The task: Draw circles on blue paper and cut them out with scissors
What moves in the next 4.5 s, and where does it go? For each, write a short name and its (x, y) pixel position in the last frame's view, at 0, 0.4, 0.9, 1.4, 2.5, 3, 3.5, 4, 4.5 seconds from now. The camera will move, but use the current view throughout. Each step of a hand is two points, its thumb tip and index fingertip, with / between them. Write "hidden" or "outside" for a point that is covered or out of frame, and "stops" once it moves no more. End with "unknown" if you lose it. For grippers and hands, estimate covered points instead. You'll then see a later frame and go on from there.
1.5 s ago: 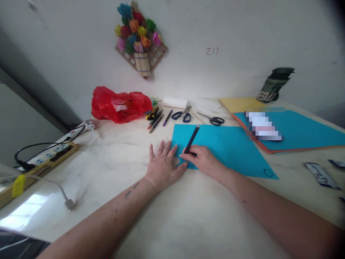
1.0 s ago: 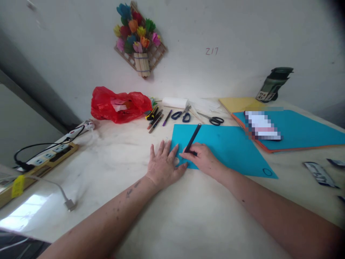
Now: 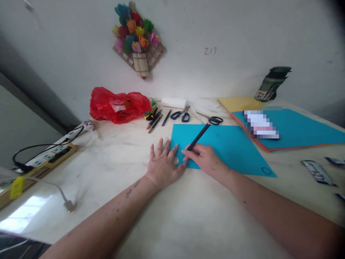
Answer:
black pen-shaped craft knife: (197, 138) (195, 139) (193, 141) (191, 143) stops
left hand: (187, 164)/(178, 146) (183, 169)/(178, 147) (179, 170)/(185, 154) (179, 171)/(182, 161) (179, 178)/(184, 159) stops
right hand: (184, 151)/(184, 153) (183, 155)/(182, 157) (181, 156)/(180, 155) stops

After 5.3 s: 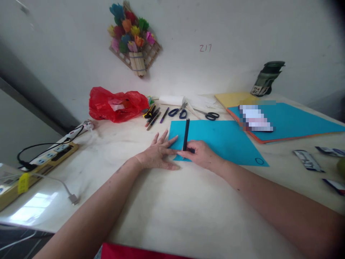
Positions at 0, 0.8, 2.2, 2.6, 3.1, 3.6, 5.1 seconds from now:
black pen-shaped craft knife: (186, 135) (187, 135) (187, 134) (186, 134) (187, 133) (202, 128) (207, 146)
right hand: (179, 152)/(181, 154) (181, 152)/(182, 153) (181, 152)/(182, 154) (182, 151)/(183, 154) (183, 149)/(185, 153) (188, 137)/(187, 140) (189, 138)/(187, 143)

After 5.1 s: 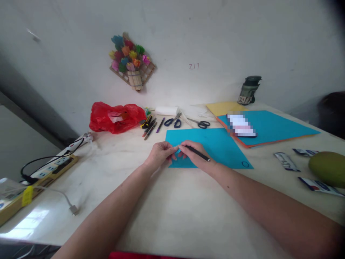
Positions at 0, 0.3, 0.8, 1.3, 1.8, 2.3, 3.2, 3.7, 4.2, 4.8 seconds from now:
black pen-shaped craft knife: (197, 153) (196, 153) (196, 153) (191, 152) (186, 158) (186, 156) (195, 146) (200, 141) (198, 139) (196, 141)
small blue paper cutout: hidden (176, 150) (176, 152) (163, 150) hidden hidden (153, 150) stops
left hand: (179, 146)/(173, 153) (177, 146)/(176, 153) (176, 149)/(173, 152) (160, 147)/(158, 148) (161, 145)/(157, 146) (168, 144)/(161, 142) (180, 166)/(181, 148) (180, 166)/(180, 146) (175, 161)/(178, 152) (178, 166)/(178, 149)
right hand: (181, 146)/(180, 151) (181, 147)/(182, 151) (182, 146)/(181, 151) (186, 150)/(182, 138) (181, 156)/(180, 144) (180, 151)/(181, 142) (180, 151)/(180, 149) (184, 144)/(183, 146) (183, 143)/(183, 146) (178, 149)/(180, 150)

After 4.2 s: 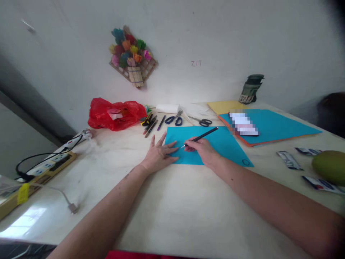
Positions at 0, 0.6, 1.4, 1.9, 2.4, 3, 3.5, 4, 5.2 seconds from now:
left hand: (177, 158)/(180, 150) (180, 164)/(180, 147) (158, 148)/(155, 144) (180, 163)/(179, 146) stops
right hand: (186, 141)/(186, 143) (180, 147)/(182, 147) (181, 147)/(182, 147) (182, 148)/(183, 150) (182, 146)/(183, 151) (181, 149)/(182, 151) stops

